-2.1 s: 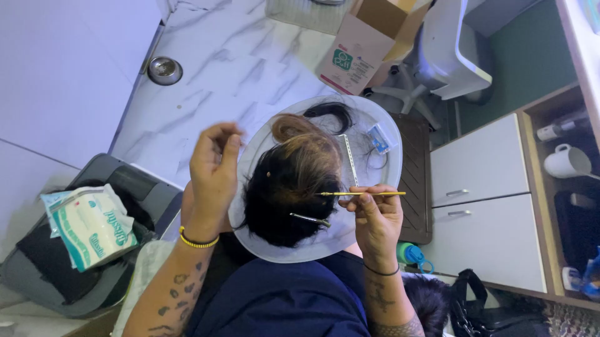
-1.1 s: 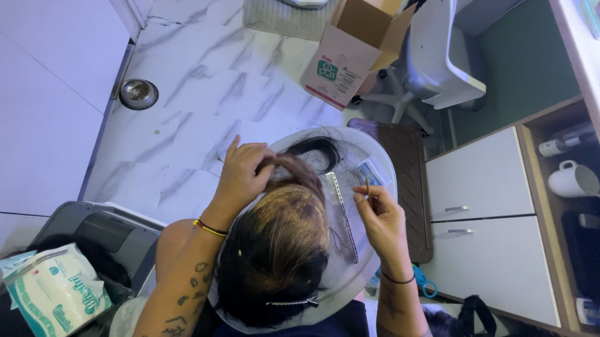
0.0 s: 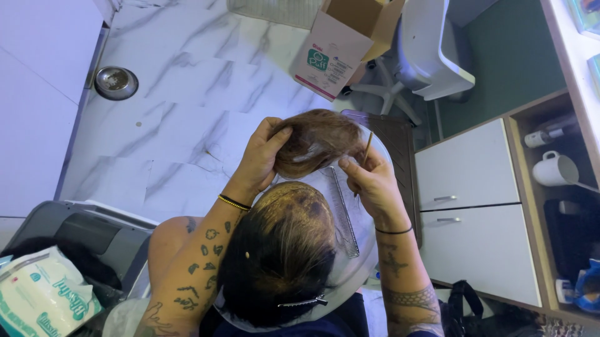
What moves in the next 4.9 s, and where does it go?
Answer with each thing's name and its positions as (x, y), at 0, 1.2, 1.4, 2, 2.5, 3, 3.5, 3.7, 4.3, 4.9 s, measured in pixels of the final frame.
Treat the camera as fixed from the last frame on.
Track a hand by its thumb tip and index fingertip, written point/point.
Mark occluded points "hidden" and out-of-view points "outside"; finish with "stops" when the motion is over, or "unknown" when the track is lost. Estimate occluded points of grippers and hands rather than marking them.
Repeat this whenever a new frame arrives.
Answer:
yellow-handled ventilating needle: (366, 154) (396, 164) (396, 166) (510, 159) (526, 142) (424, 149) (378, 144) (404, 133) (442, 143) (454, 135)
large bundle of brown hair: (314, 140) (300, 142) (300, 141) (299, 155) (319, 163) (309, 147) (336, 127) (334, 107) (357, 124) (343, 127)
small lock of brown hair: hidden (348, 161) (349, 162) (454, 157) (449, 165) (394, 176) (365, 174) (369, 180) stops
left hand: (289, 128)/(286, 128) (285, 123)/(287, 115) (284, 122)/(287, 114) (276, 157)/(287, 135) (311, 138)/(309, 121) (295, 158)/(297, 134) (330, 118)/(337, 111) (351, 89)/(349, 80) (350, 61)/(350, 58) (325, 43)/(335, 50)
right hand: (337, 158)/(343, 147) (372, 158)/(374, 158) (370, 161)/(376, 164) (480, 150)/(483, 151) (480, 139)/(479, 142) (407, 162)/(408, 160) (366, 163)/(374, 137) (388, 143)/(390, 137) (413, 152)/(413, 129) (427, 135)/(423, 139)

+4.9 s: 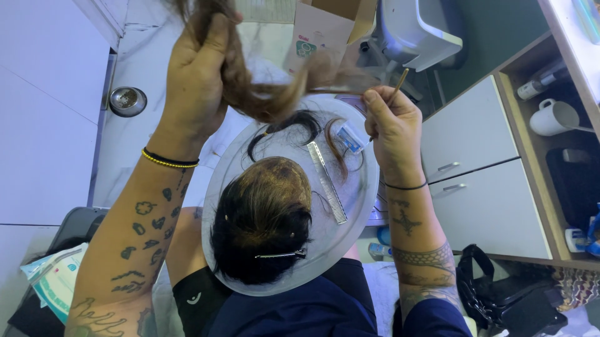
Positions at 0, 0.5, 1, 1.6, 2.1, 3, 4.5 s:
yellow-handled ventilating needle: (396, 90) (433, 84) (470, 106) (360, 129) (279, 177) (290, 262) (328, 213)
large bundle of brown hair: (239, 84) (233, 94) (243, 160) stops
thin wisp of brown hair: (345, 89) (373, 97) (390, 136) (293, 166) (263, 198) (270, 251) hidden
left hand: (225, 18)/(238, 23) (222, 46)/(232, 57) (265, 124)/(259, 103) (253, 187)/(273, 195) (257, 199)/(268, 220) (267, 246)/(267, 257) (277, 271)/(275, 271)
right hand: (370, 94)/(369, 98) (406, 89)/(404, 94) (426, 120)/(430, 122) (334, 149)/(337, 158) (274, 194)/(259, 171) (278, 248)/(258, 228) (319, 215)/(325, 209)

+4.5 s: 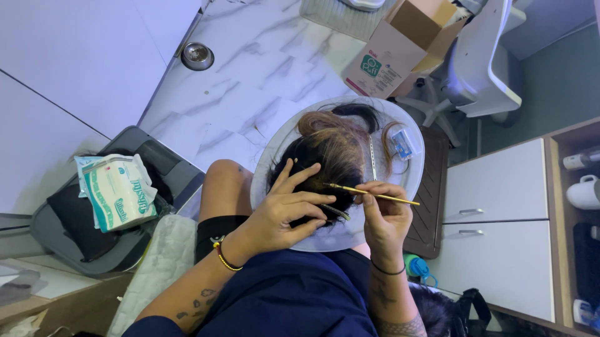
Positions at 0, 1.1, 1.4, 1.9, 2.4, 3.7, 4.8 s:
yellow-handled ventilating needle: (375, 195) (366, 178) (365, 179) (365, 178) (368, 178) (376, 139) (379, 180)
thin wisp of brown hair: hidden hidden (313, 182) (312, 178) (317, 179) (298, 181) hidden
left hand: (327, 220)/(326, 219) (325, 220)/(324, 220) (307, 187)/(306, 182) (303, 176)/(303, 177) (305, 175)/(304, 176) (291, 183)/(287, 185) (324, 215)/(319, 214)
right hand: (367, 194)/(374, 191) (362, 177)/(366, 174) (361, 179)/(366, 174) (362, 178)/(366, 173) (365, 178)/(371, 173) (369, 135)/(376, 135) (383, 178)/(386, 175)

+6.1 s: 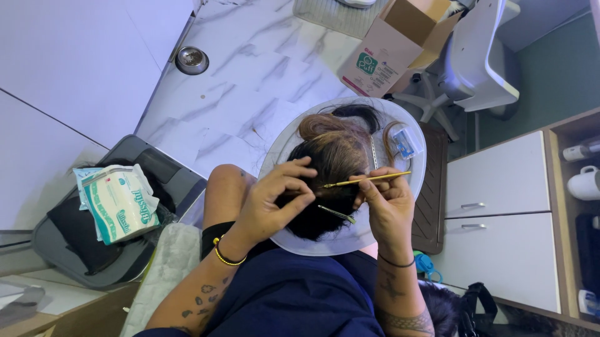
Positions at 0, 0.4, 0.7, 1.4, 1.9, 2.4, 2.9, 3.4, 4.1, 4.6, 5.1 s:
yellow-handled ventilating needle: (367, 180) (368, 179) (368, 179) (375, 186) (374, 181) (369, 141) (396, 157) (376, 189) (369, 182) stops
left hand: (314, 197)/(310, 195) (311, 188)/(309, 187) (306, 184)/(305, 185) (307, 186)/(306, 188) (311, 195)/(308, 194) (304, 192)/(302, 192) (315, 176)/(314, 178) (314, 175)/(312, 177) (314, 172)/(312, 174) (314, 195)/(310, 192) (305, 187)/(305, 189)
right hand: (363, 181)/(374, 173) (365, 181)/(375, 173) (365, 180)/(375, 173) (373, 183)/(382, 180) (373, 179)/(383, 177) (364, 138)/(374, 135) (402, 156)/(402, 157) (376, 190)/(389, 184) (370, 180)/(377, 177) (367, 184)/(375, 175) (367, 184)/(377, 176)

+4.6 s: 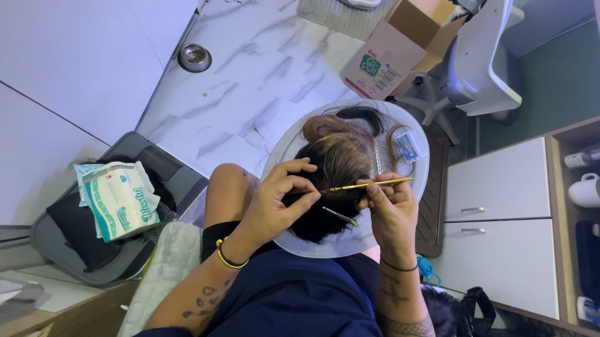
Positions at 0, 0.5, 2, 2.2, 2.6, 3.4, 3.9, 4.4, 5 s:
yellow-handled ventilating needle: (371, 184) (372, 184) (366, 143) (359, 128) (407, 147) (380, 187) (374, 179) stops
left hand: (318, 195)/(314, 192) (310, 187)/(309, 189) (313, 194)/(309, 197) (299, 184)/(297, 185) (319, 179)/(316, 180) (316, 175)/(314, 177) (317, 176)/(314, 178) (321, 195)/(317, 192) (310, 186)/(309, 190)
right hand: (371, 185)/(379, 177) (371, 185)/(381, 177) (364, 143)/(372, 136) (357, 127)/(367, 121) (414, 146)/(417, 148) (381, 189)/(394, 183) (377, 177)/(383, 173) (371, 184)/(382, 176) (372, 183)/(382, 177)

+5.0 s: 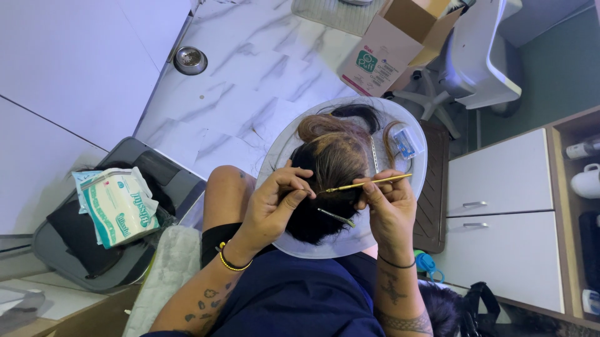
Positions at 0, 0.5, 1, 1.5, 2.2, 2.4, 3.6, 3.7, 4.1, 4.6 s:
yellow-handled ventilating needle: (368, 183) (369, 187) (370, 170) (359, 124) (376, 191) (376, 189) (368, 184) (369, 184) (372, 182) (375, 191)
left hand: (304, 190)/(303, 193) (306, 190)/(305, 192) (306, 190)/(303, 194) (305, 203)/(299, 204) (332, 224)/(328, 224) (332, 225)/(327, 225) (309, 193)/(307, 190) (307, 195)/(305, 194) (310, 187)/(309, 189) (311, 190)/(310, 190)
right hand: (368, 183)/(379, 176) (369, 187)/(382, 181) (369, 170)/(381, 165) (366, 119)/(376, 118) (380, 192)/(392, 185) (381, 190)/(391, 184) (368, 184)/(376, 177) (368, 184)/(376, 177) (371, 182)/(382, 175) (377, 187)/(385, 186)

